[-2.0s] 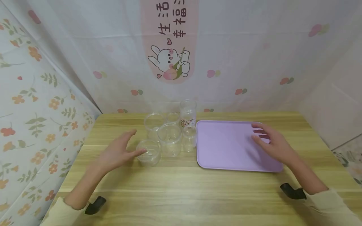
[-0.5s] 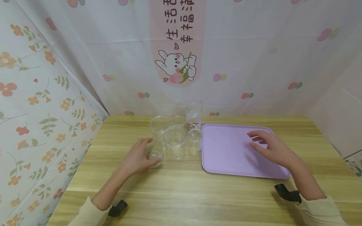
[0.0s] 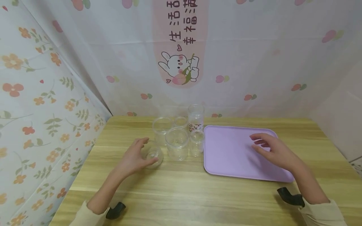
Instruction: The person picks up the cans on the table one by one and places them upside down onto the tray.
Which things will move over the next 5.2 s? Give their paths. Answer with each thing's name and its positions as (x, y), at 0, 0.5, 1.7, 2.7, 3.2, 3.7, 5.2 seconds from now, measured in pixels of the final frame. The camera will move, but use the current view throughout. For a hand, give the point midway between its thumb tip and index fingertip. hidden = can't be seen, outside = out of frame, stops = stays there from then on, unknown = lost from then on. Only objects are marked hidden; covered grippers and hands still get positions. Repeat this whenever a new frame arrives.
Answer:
short clear plastic jar: (152, 156) (147, 150) (141, 140) (143, 132) (148, 130) (152, 131) (153, 131)
left hand: (154, 149) (148, 146) (138, 137) (138, 130) (144, 129) (148, 128) (150, 130)
right hand: (254, 144) (254, 143) (255, 141) (256, 135) (253, 133) (252, 131) (248, 132)

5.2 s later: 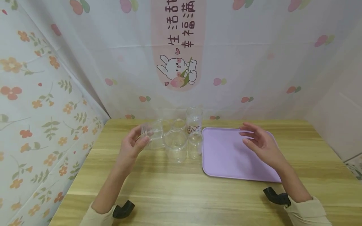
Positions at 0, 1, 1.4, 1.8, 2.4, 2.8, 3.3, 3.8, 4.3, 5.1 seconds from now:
short clear plastic jar: (152, 133) (155, 133) (158, 132) (160, 132) (164, 133) stops
left hand: (149, 132) (152, 131) (155, 131) (156, 132) (161, 131) stops
right hand: (246, 133) (245, 132) (242, 132) (240, 133) (234, 133) (233, 132) (231, 133) (230, 133) (230, 133) (227, 133)

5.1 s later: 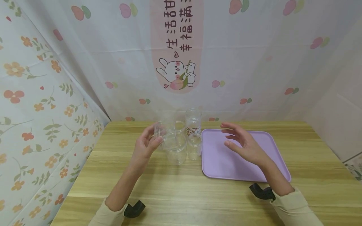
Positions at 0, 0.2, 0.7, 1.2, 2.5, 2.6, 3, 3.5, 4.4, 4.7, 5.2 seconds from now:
short clear plastic jar: (165, 134) (165, 134) (165, 134) (166, 133) (173, 134) (173, 134) (177, 135) (180, 135) (186, 136) (189, 137) (191, 138)
left hand: (161, 131) (161, 131) (162, 131) (162, 131) (170, 131) (170, 130) (173, 131) (176, 131) (181, 132) (184, 133) (185, 133)
right hand: (226, 134) (225, 134) (225, 134) (225, 135) (219, 135) (218, 135) (217, 135) (214, 135) (207, 136) (202, 137) (199, 139)

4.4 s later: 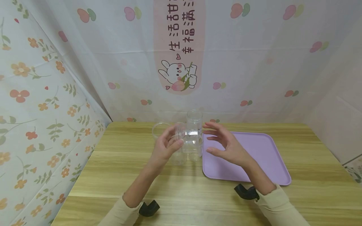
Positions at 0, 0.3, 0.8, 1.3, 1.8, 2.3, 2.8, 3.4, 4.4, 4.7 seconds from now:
short clear plastic jar: (188, 137) (190, 138) (192, 138) (194, 139) (202, 137) (209, 138) (215, 138) (221, 138) (229, 138) (232, 138)
left hand: (183, 133) (186, 134) (187, 134) (186, 134) (178, 133) (179, 135) (185, 141) stops
right hand: (208, 137) (203, 138) (200, 139) (203, 139) (212, 138) (219, 139) (225, 139) (231, 138) (240, 139) (243, 140)

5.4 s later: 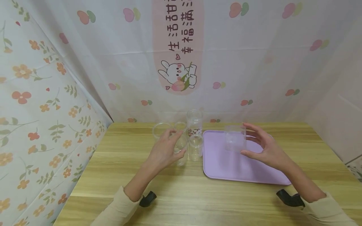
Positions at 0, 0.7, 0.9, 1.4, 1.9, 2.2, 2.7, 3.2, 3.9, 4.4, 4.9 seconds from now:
short clear plastic jar: (235, 138) (241, 138) (241, 138) (244, 138) (249, 138) (253, 140) (258, 143) (261, 142) stops
right hand: (245, 140) (251, 140) (251, 140) (254, 139) (255, 138) (256, 139) (259, 139) (263, 137) (265, 134) (269, 134) (270, 136)

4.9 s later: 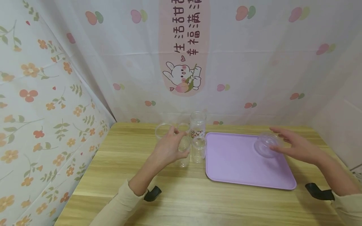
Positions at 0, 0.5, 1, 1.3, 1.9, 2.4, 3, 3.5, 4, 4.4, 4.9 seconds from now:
large wide clear plastic jar: (180, 150) (180, 150) (180, 151) (179, 151) (175, 149) (173, 148) (172, 142) (172, 138) (172, 134) (173, 132) (172, 130)
left hand: (189, 143) (188, 144) (188, 144) (187, 145) (180, 143) (176, 142) (173, 138) (168, 133) (164, 129) (161, 127) (158, 124)
right hand: (274, 139) (275, 142) (275, 144) (275, 144) (274, 144) (273, 144) (273, 142) (273, 140) (273, 139) (271, 137) (267, 134)

